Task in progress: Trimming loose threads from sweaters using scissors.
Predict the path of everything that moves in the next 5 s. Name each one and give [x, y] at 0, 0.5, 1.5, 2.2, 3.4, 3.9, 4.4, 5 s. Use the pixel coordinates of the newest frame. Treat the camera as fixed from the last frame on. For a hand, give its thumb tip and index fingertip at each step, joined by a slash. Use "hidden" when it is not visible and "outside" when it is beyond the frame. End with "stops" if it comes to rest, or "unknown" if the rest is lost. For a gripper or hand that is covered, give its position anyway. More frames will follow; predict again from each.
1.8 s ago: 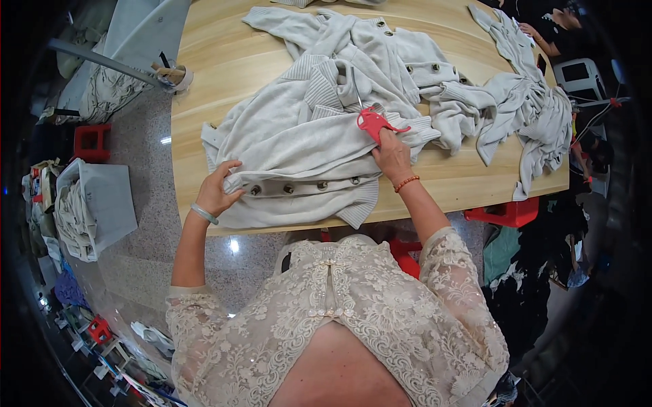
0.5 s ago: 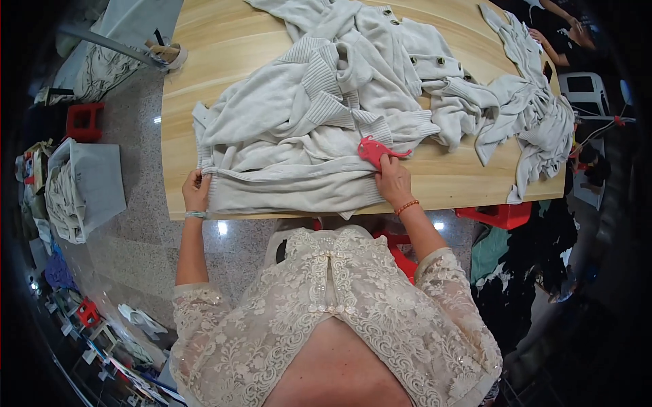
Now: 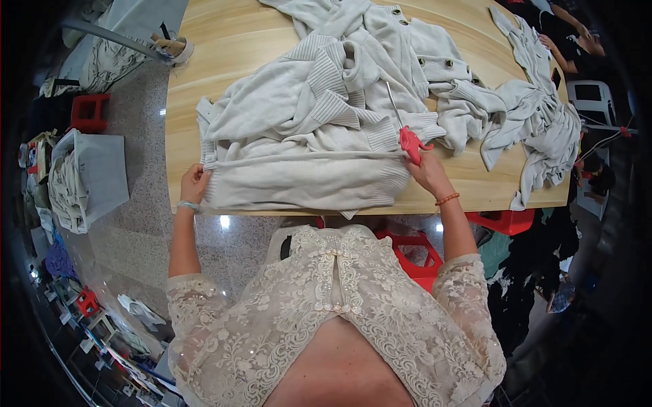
red-handled thread trimming scissors: [409, 139] [433, 173] [404, 193] [359, 193] [355, 153] [316, 55] [222, 107] [284, 110]
light grey buttoned cardigan: [295, 142] [293, 136] [293, 136] [293, 136] [293, 136] [293, 138] [281, 133] [292, 142]
left hand: [208, 171]/[207, 167] [368, 193]/[381, 173] [379, 177]/[390, 155] [380, 179]/[389, 156] [243, 133]/[244, 121] [212, 124]/[216, 112] [213, 162]/[207, 145] [191, 147]/[189, 128]
right hand: [406, 163]/[413, 165] [438, 187]/[446, 179] [415, 210]/[418, 202] [380, 209]/[379, 201] [368, 167]/[369, 160] [322, 79]/[329, 73] [236, 140]/[231, 116] [307, 145]/[308, 123]

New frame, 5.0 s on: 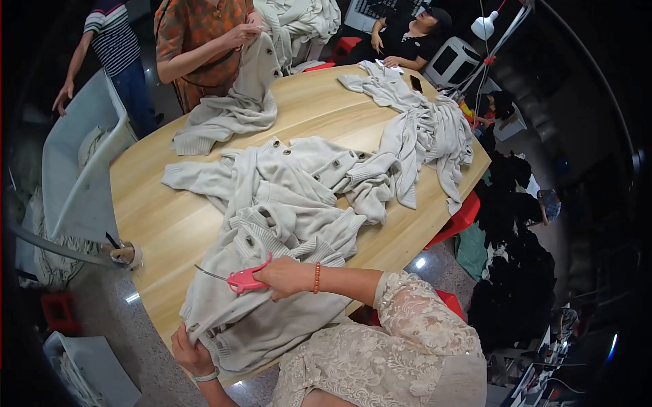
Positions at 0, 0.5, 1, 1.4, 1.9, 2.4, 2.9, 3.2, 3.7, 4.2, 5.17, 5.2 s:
red-handled thread trimming scissors: [244, 280] [287, 250] [335, 217] [346, 266] [296, 328] [312, 315] [329, 314] [334, 315] [354, 298] [373, 284] [387, 258] [387, 254]
light grey buttoned cardigan: [260, 295] [265, 297] [266, 282] [262, 288] [254, 284] [257, 284] [254, 284] [257, 282] [257, 281] [260, 284] [271, 282] [271, 282]
left hand: [192, 339]/[182, 326] [181, 346]/[172, 331] [222, 347]/[218, 332] [242, 348]/[235, 342] [241, 348]/[235, 344] [262, 330]/[252, 327] [278, 323]/[267, 314] [282, 318]/[277, 315] [298, 300]/[295, 295] [318, 278]/[316, 272] [294, 228]/[281, 215] [284, 226]/[265, 211]
right hand: [277, 296]/[268, 281] [310, 257]/[309, 255] [350, 233]/[347, 220] [361, 264]/[356, 258] [311, 327]/[308, 318] [326, 317]/[320, 309] [342, 315]/[333, 308] [347, 318]/[346, 309] [365, 305]/[364, 296] [381, 293]/[381, 287] [389, 262]/[390, 257] [387, 258]/[389, 254]

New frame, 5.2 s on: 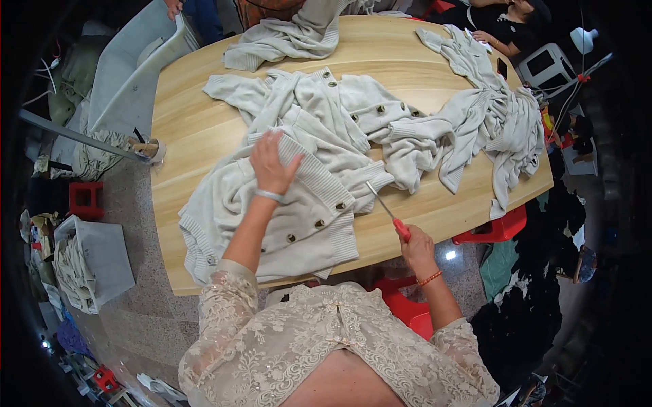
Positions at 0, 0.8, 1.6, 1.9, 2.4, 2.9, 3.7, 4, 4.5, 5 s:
red-handled thread trimming scissors: [400, 228] [342, 126] [260, 108] [341, 117] [258, 93] [246, 98] [501, 86] [238, 264] [258, 255] [395, 217]
light grey buttoned cardigan: [303, 109] [294, 109] [267, 104] [245, 132] [234, 142] [240, 136] [295, 102] [253, 188] [258, 191] [260, 203]
left hand: [300, 159]/[282, 137] [292, 226]/[294, 199] [298, 157]/[288, 141] [174, 176]/[182, 167] [204, 190]/[195, 176] [202, 201]/[198, 190] [87, 71]/[84, 63] [141, 229]/[134, 216] [228, 285]/[230, 274] [208, 305]/[209, 301]
right hand: [399, 233]/[403, 229] [338, 148]/[350, 136] [271, 136]/[275, 127] [332, 143]/[339, 129] [265, 115]/[271, 105] [256, 114]/[259, 107] [461, 129]/[463, 109] [262, 281]/[260, 267] [282, 269]/[279, 256] [386, 240]/[384, 232]

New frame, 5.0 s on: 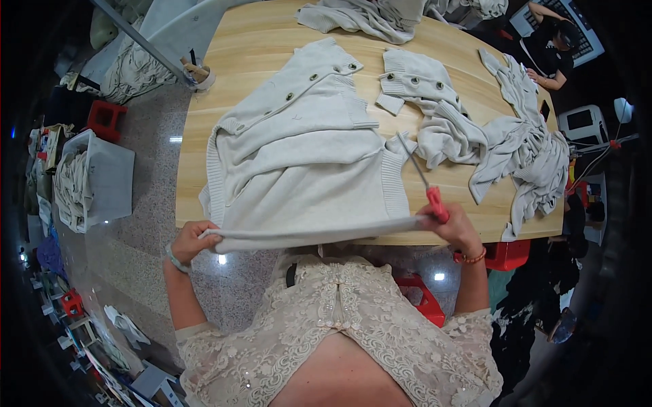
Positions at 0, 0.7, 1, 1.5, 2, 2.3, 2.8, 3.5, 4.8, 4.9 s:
red-handled thread trimming scissors: [435, 200] [418, 199] [395, 210] [367, 207] [330, 225] [302, 188] [349, 66] [362, 60] [293, 202] [304, 205]
light grey buttoned cardigan: [304, 153] [297, 142] [297, 142] [297, 142] [300, 146] [303, 142] [307, 142] [306, 145] [297, 142] [287, 138]
left hand: [219, 237]/[220, 234] [366, 194]/[375, 172] [371, 191]/[375, 167] [365, 196]/[371, 174] [247, 204]/[243, 187] [229, 196]/[231, 188] [252, 144]/[250, 127] [231, 133]/[232, 125] [234, 184]/[227, 171] [255, 190]/[247, 174]
right hand: [421, 220]/[420, 212] [426, 212]/[428, 201] [400, 227]/[405, 217] [377, 220]/[375, 207] [344, 235]/[345, 225] [318, 196]/[325, 191] [356, 82]/[357, 81] [360, 78]/[367, 72] [297, 212]/[300, 200] [311, 214]/[310, 203]

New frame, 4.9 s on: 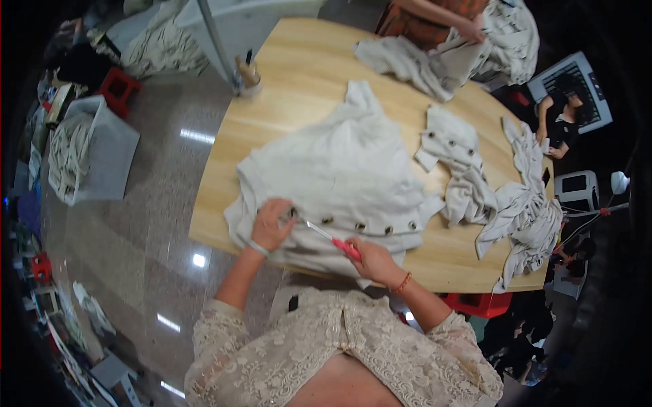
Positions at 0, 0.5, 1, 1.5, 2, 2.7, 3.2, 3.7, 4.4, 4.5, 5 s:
red-handled thread trimming scissors: [343, 246] [342, 255] [365, 268] [395, 273] [410, 278] [418, 276] [416, 288] [411, 303] [428, 254] [428, 241] [423, 234]
light grey buttoned cardigan: [331, 175] [337, 175] [342, 182] [348, 184] [354, 189] [355, 192] [336, 191] stops
light grey buttoned cardigan: [458, 165] [458, 165] [458, 165] [458, 165] [458, 165] [458, 165] [458, 165] [451, 173] [458, 159] [414, 164] [406, 165]
left hand: [292, 220]/[289, 203] [294, 216]/[296, 208] [323, 224]/[325, 220] [354, 228]/[356, 221] [378, 233]/[383, 225] [395, 231]/[397, 223] [427, 194]/[436, 179] [417, 147]/[427, 132] [384, 216]/[390, 186] [382, 265]/[398, 237] [382, 179]/[397, 172]
right hand: [349, 255]/[349, 245] [348, 268]/[349, 256] [368, 281]/[373, 272] [394, 284]/[399, 278] [407, 289]/[412, 284] [415, 287]/[419, 284] [417, 298]/[421, 289] [409, 309]/[415, 304] [421, 257]/[420, 268] [421, 242]/[412, 254] [408, 250]/[415, 253]

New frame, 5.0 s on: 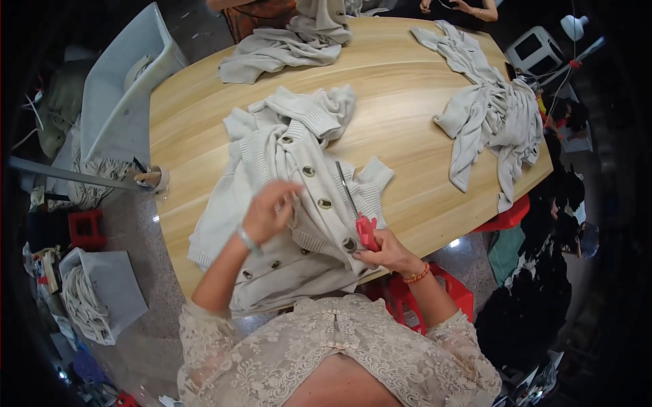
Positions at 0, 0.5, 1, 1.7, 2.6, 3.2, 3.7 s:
red-handled thread trimming scissors: [365, 229] [414, 256] [457, 251] [538, 251] [553, 85] [332, 238] [295, 258]
light grey buttoned cardigan: [306, 173] [337, 187] [366, 186] [436, 195] [413, 201] [272, 226] [265, 219]
left hand: [290, 204]/[299, 189] [328, 140]/[347, 134] [346, 113]/[342, 103] [355, 98]/[349, 87] [72, 291]/[46, 229] [245, 264]/[222, 256] [283, 280]/[271, 261]
right hand: [356, 256]/[366, 253] [399, 276]/[406, 275] [439, 261]/[437, 251] [523, 253]/[526, 242] [531, 92]/[532, 88] [332, 253]/[336, 244] [301, 280]/[299, 271]

